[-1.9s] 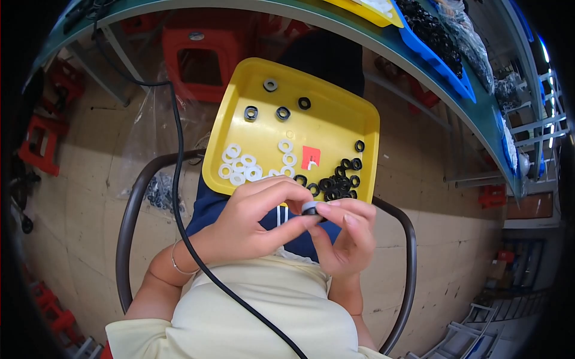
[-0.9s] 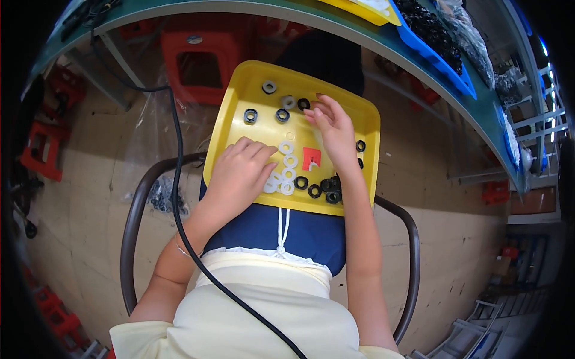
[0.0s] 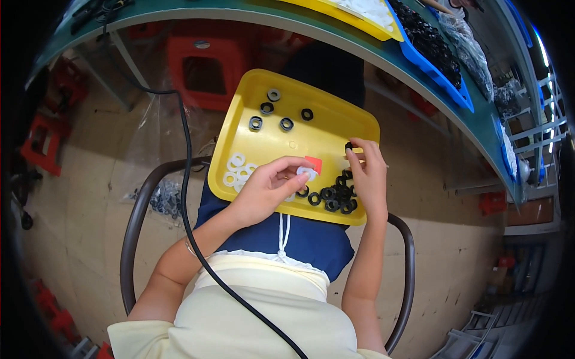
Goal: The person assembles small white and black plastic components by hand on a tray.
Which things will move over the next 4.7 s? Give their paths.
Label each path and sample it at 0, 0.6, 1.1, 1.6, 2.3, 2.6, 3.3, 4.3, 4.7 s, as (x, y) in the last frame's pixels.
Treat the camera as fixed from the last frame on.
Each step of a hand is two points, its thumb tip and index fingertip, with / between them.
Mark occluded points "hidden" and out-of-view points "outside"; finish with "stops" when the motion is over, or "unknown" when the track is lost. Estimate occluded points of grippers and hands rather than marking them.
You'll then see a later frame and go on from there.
white plastic ring: (305, 173) (309, 205) (312, 212) (297, 192) hidden hidden hidden hidden hidden
black plastic ring: (349, 147) (312, 209) (316, 213) (294, 196) (256, 103) stops
white plastic ring: (293, 169) (293, 169) (293, 169) (293, 169) (293, 169) (295, 171) (324, 194) (322, 217) (324, 204)
black plastic ring: (356, 174) (356, 174) (356, 174) (356, 174) (358, 171) (347, 176) (331, 194) (325, 221) (324, 209)
left hand: (304, 177)/(311, 169) (304, 208)/(311, 195) (309, 221)/(314, 207) (307, 201)/(312, 185) (266, 129)/(260, 119) (290, 176)/(294, 164) (314, 200)/(323, 181) (312, 225)/(311, 216) (320, 219)/(323, 191)
right hand: (350, 155)/(352, 146) (314, 216)/(325, 199) (309, 221)/(323, 212) (335, 213)/(346, 202) (351, 178)/(353, 166) (347, 179)/(352, 169) (323, 201)/(337, 183) (311, 228)/(333, 211) (318, 216)/(334, 207)

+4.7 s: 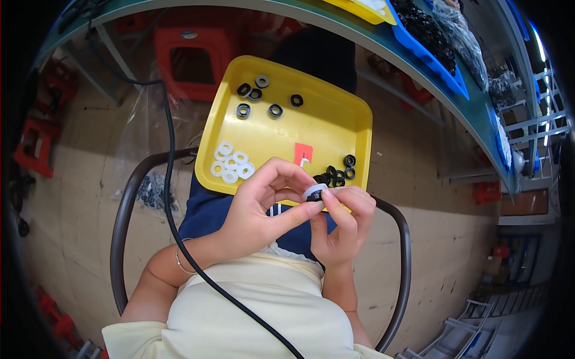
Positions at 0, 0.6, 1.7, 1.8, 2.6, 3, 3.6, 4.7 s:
white plastic ring: (314, 190) (312, 206) hidden hidden hidden hidden hidden hidden
black plastic ring: (315, 197) (309, 209) (311, 119) stops
white plastic ring: (281, 169) (281, 169) (284, 159) (283, 157) (303, 181) (305, 185) (312, 215) (307, 213)
black plastic ring: (349, 161) (349, 161) (349, 160) (350, 159) (327, 186) (325, 189) (317, 222) (299, 214)
left hand: (311, 208)/(314, 178) (303, 202)/(305, 188) (286, 165)/(281, 157) (286, 162)/(281, 155) (296, 191)/(300, 160) (298, 194)/(298, 161) (302, 219)/(313, 185) (296, 211)/(301, 200)
right hand: (310, 204)/(326, 195) (308, 204)/(323, 196) (350, 159)/(356, 155) (347, 162)/(353, 158) (340, 187)/(325, 171) (324, 198)/(338, 180) (315, 225)/(330, 227) (317, 232)/(338, 215)

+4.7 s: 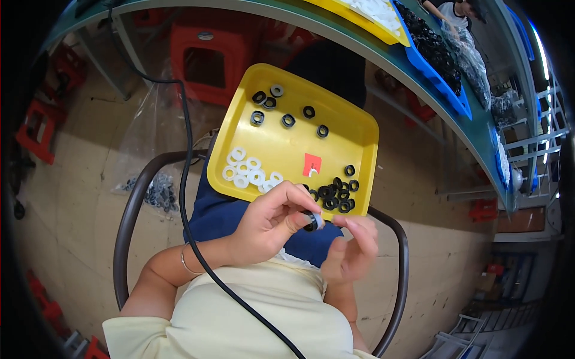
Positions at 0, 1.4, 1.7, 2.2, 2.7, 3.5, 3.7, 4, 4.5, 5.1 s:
white plastic ring: (317, 221) hidden hidden hidden (363, 158) (363, 158) (363, 159) hidden hidden hidden
black plastic ring: (310, 222) (361, 160) (361, 160) (361, 160) (361, 160) (361, 160) (363, 160) (341, 134) (324, 122) (324, 122)
white plastic ring: (276, 178) (290, 178) (299, 173) (315, 198) (312, 209) (291, 166) (285, 132) (279, 109) (273, 102) (273, 102)
black plastic ring: (349, 171) (347, 170) (336, 179) (323, 198) (316, 213) (287, 170) (281, 135) (279, 114) hidden hidden
black plastic ring: hidden hidden hidden hidden hidden hidden hidden hidden (301, 190) (311, 184)
left hand: (308, 218)/(313, 208) (288, 185)/(285, 176) (294, 173)/(303, 164) (306, 197)/(313, 195) (305, 217)/(313, 202) (296, 170)/(294, 171) (290, 140)/(291, 137) (268, 116)/(280, 115) (273, 125)/(283, 114) (268, 192)/(269, 181)
right hand: (324, 239)/(346, 224) (345, 173)/(354, 167) (333, 185)/(339, 166) (307, 209)/(327, 188) (298, 226)/(320, 205) (364, 178)/(367, 168) (361, 162)/(367, 156) (339, 142)/(344, 133) (328, 183)/(331, 169) (310, 191)/(313, 180)

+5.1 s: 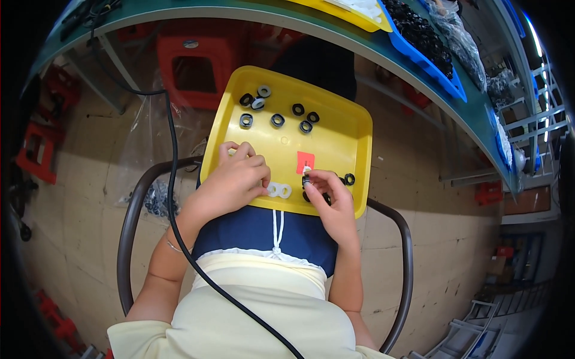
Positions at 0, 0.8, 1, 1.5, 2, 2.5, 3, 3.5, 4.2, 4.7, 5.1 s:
white plastic ring: (264, 187) (302, 191) (305, 194) (307, 204) (306, 210) (306, 213) (313, 203) (303, 199) (274, 171) (291, 165) (286, 105)
black plastic ring: (306, 181) (330, 196) (315, 198) (313, 206) (312, 212) (312, 215) (313, 210) (301, 202) (278, 171) (291, 168) (286, 109)
left hand: (264, 193)/(264, 182) (293, 192)/(306, 176) (302, 204)/(315, 183) (302, 222)/(311, 194) (302, 227)/(309, 200) (305, 234)/(309, 207) (306, 222)/(316, 197) (292, 202)/(303, 193) (252, 168)/(255, 151) (248, 170)/(248, 160) (244, 167)/(244, 161)
right hand: (305, 189)/(307, 177) (339, 193)/(328, 180) (324, 196)/(316, 187) (318, 203)/(321, 201) (318, 206)/(316, 207) (311, 209)/(316, 212) (308, 211)/(321, 199) (295, 205)/(310, 200) (354, 181)/(355, 179) (291, 172)/(296, 159) (301, 107)/(305, 101)

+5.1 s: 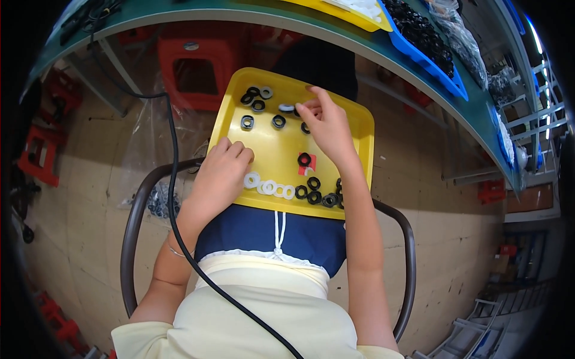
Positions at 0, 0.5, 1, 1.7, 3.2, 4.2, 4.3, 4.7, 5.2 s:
white plastic ring: hidden (266, 164) (293, 176) (289, 182) (303, 187) (307, 181) (279, 143) (272, 109) (272, 109)
black plastic ring: (305, 160) (303, 155) (317, 180) (309, 190) (303, 194) (306, 184) (284, 146) hidden hidden
left hand: (245, 169)/(245, 163) (267, 157)/(271, 156) (287, 182)/(294, 164) (290, 184)/(294, 169) (300, 197)/(305, 172) (298, 177)/(298, 173) (284, 148)/(284, 143) (260, 154)/(259, 139) (255, 183)/(256, 167)
right hand: (302, 108)/(305, 102) (300, 165)/(306, 151) (312, 192)/(322, 173) (305, 200)/(317, 182) (298, 205)/(317, 192) (308, 192)/(315, 183) (329, 178)/(332, 167) (356, 184)/(361, 174) (348, 176)/(357, 167)

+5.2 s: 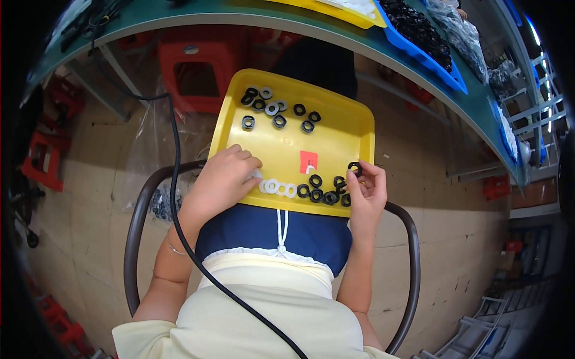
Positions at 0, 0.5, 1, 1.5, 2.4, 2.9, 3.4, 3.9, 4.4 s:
white plastic ring: (256, 174) (303, 182) (309, 188) (297, 193) (293, 189) (314, 184) (314, 184) (303, 187) (306, 197)
black plastic ring: (355, 169) (317, 182) (317, 186) (315, 198) (305, 198) (316, 192) (312, 195) (300, 197) (307, 203)
left hand: (258, 182)/(258, 166) (293, 180)/(307, 169) (304, 201)/(313, 177) (294, 200)/(299, 179) (290, 189)/(294, 179) (310, 191)/(313, 176) (315, 189)/(317, 177) (300, 202)/(303, 179) (302, 213)/(306, 188)
right hand: (350, 173)/(359, 164) (315, 191)/(323, 179) (310, 199)/(320, 193) (303, 206)/(310, 201) (317, 203)/(321, 196) (323, 200)/(326, 189) (327, 188)/(322, 180) (302, 199)/(317, 189) (301, 213)/(322, 198)

